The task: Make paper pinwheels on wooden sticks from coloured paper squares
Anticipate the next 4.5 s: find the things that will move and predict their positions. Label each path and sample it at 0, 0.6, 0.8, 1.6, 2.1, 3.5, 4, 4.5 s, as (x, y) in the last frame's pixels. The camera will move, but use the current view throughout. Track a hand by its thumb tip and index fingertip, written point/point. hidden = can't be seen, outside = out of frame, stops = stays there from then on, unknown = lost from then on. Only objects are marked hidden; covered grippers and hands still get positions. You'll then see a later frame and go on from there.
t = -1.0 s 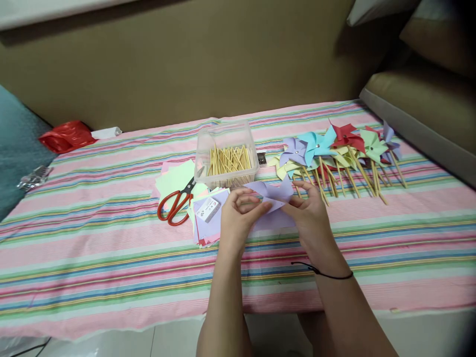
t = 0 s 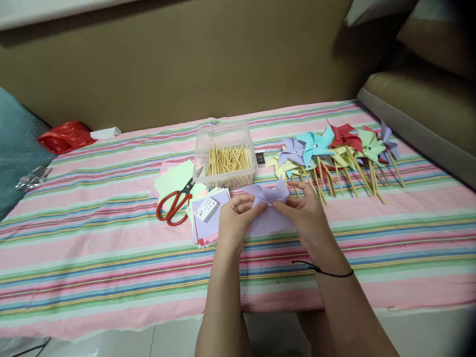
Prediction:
purple paper pinwheel: (269, 205) (268, 206) (269, 206) (270, 203) (268, 205) (267, 208) (242, 192) (253, 194)
left hand: (273, 202)/(260, 202) (272, 202)/(256, 203) (272, 200)/(257, 203) (273, 199)/(258, 203) (271, 200)/(257, 197) (268, 204)/(244, 192) (240, 190)/(221, 188) (256, 193)/(230, 193)
right hand: (271, 200)/(288, 185) (270, 200)/(287, 185) (270, 199)/(287, 185) (270, 200)/(291, 186) (270, 200)/(288, 185) (270, 202)/(284, 185) (266, 206)/(262, 202) (263, 198)/(263, 200)

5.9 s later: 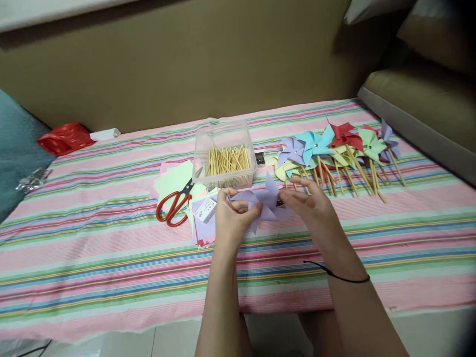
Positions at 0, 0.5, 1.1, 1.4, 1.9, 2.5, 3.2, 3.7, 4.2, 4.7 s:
purple paper pinwheel: (266, 201) (267, 207) (254, 201) (249, 202) (238, 203) (237, 205) (238, 205) (237, 204) (237, 204) (250, 199)
left hand: (264, 202)/(236, 194) (268, 207)/(243, 195) (254, 201)/(228, 191) (247, 200)/(222, 192) (236, 203)/(208, 195) (235, 204)/(208, 196) (237, 204)/(210, 195) (233, 203)/(208, 195) (235, 203)/(209, 195) (248, 203)/(223, 192)
right hand: (281, 194)/(287, 183) (270, 209)/(280, 185) (291, 185)/(291, 183) (287, 193)/(286, 192) (281, 198)/(273, 199) (278, 194)/(272, 200) (278, 195)/(272, 201) (276, 200)/(271, 200) unknown

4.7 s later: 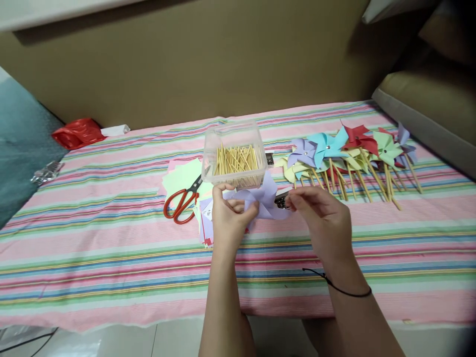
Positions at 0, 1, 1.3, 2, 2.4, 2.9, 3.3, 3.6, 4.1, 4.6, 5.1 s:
purple paper pinwheel: (260, 199) (267, 198) (268, 199) (273, 200) (274, 200) (273, 202) (274, 204) (274, 204) (274, 205) (276, 206) (274, 200)
small metal thumbtack: (286, 199) (271, 204) (271, 205) (272, 206) hidden hidden hidden hidden hidden hidden hidden
left hand: (258, 203)/(232, 191) (269, 203)/(241, 189) (269, 205)/(243, 190) (270, 206)/(245, 190) (269, 206)/(244, 190) (270, 207)/(245, 189) (272, 209)/(247, 190) (271, 210)/(246, 191) (271, 211)/(246, 193) (275, 211)/(248, 195) (272, 203)/(242, 188)
right hand: (292, 196)/(290, 196) (276, 203)/(274, 207) (277, 205)/(275, 208) (276, 205)/(276, 208) (277, 207)/(276, 209) (277, 206)/(276, 208) (279, 206)/(277, 208) (280, 206)/(277, 208) (280, 207)/(277, 208) (281, 208)/(277, 208) (274, 207)/(293, 187)

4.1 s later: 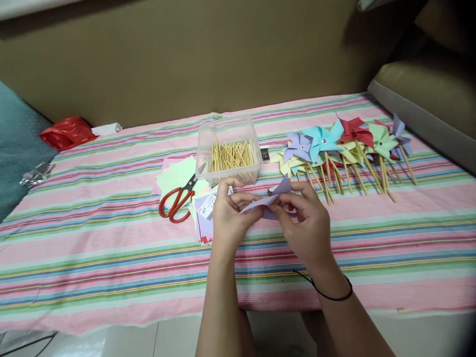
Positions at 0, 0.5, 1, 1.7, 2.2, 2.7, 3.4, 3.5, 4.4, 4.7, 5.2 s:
purple paper pinwheel: (269, 201) (271, 202) (268, 196) (253, 194) (143, 213) (179, 209) (234, 199) (241, 199) (247, 187) (250, 188) (262, 187)
left hand: (266, 207)/(240, 190) (270, 207)/(243, 192) (267, 199)/(236, 184) (255, 192)/(227, 184) (143, 212)/(133, 223) (175, 208)/(156, 207) (231, 196)/(201, 189) (238, 195)/(208, 187) (246, 186)/(219, 189) (246, 188)/(218, 188) (262, 192)/(231, 185)
right hand: (275, 203)/(272, 204) (276, 204)/(272, 204) (268, 203)/(287, 182) (269, 204)/(288, 177) (236, 242)/(232, 251) (230, 258)/(225, 259) (284, 216)/(282, 223) (285, 216)/(286, 223) (267, 197)/(260, 195) (258, 204)/(260, 201) (267, 195)/(270, 202)

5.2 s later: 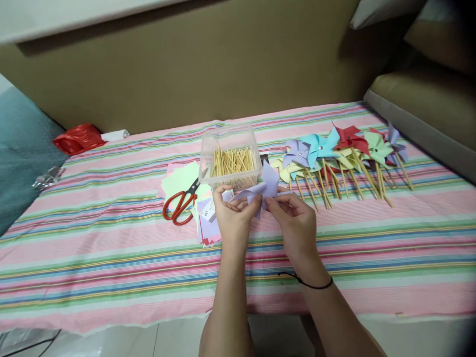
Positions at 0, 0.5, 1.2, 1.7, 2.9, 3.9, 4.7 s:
purple paper pinwheel: (262, 191) (264, 192) (264, 191) (264, 190) (232, 192) (246, 195) (251, 196)
small metal thumbtack: (264, 199) (265, 198) (266, 198) (266, 197) hidden (282, 208) (291, 201)
left hand: (261, 196)/(232, 189) (263, 196)/(233, 188) (264, 195)/(233, 188) (264, 194)/(234, 188) (230, 191)/(202, 191) (244, 193)/(215, 189) (248, 195)/(218, 189)
right hand: (266, 199)/(269, 205) (267, 199)/(272, 208) (266, 198)/(274, 210) (266, 199)/(274, 210) (290, 233)/(286, 237) (282, 205)/(284, 208) (298, 194)/(298, 191)

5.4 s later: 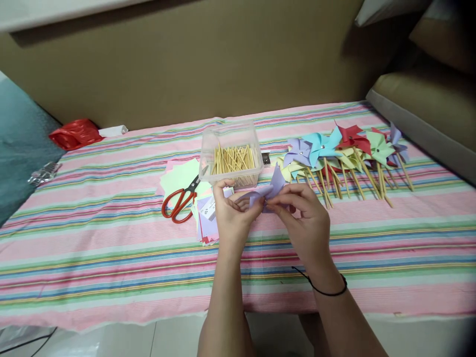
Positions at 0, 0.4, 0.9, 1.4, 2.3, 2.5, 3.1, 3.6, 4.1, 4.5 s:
purple paper pinwheel: (266, 196) (268, 195) (271, 197) (274, 196) (275, 199) (274, 200) (269, 204) (276, 210) (265, 198) (265, 197)
left hand: (265, 199)/(234, 185) (267, 200)/(236, 185) (268, 201)/(237, 187) (269, 202)/(240, 185) (277, 204)/(250, 184) (276, 203)/(249, 183) (270, 209)/(251, 187) (276, 216)/(270, 212) (268, 199)/(244, 190) (266, 199)/(238, 185)
right hand: (273, 201)/(269, 204) (272, 200)/(270, 202) (274, 200)/(274, 202) (275, 200)/(279, 201) (276, 198)/(296, 186) (276, 198)/(294, 186) (278, 197)/(293, 178) (278, 195)/(292, 180) (272, 199)/(285, 181) (276, 197)/(284, 180)

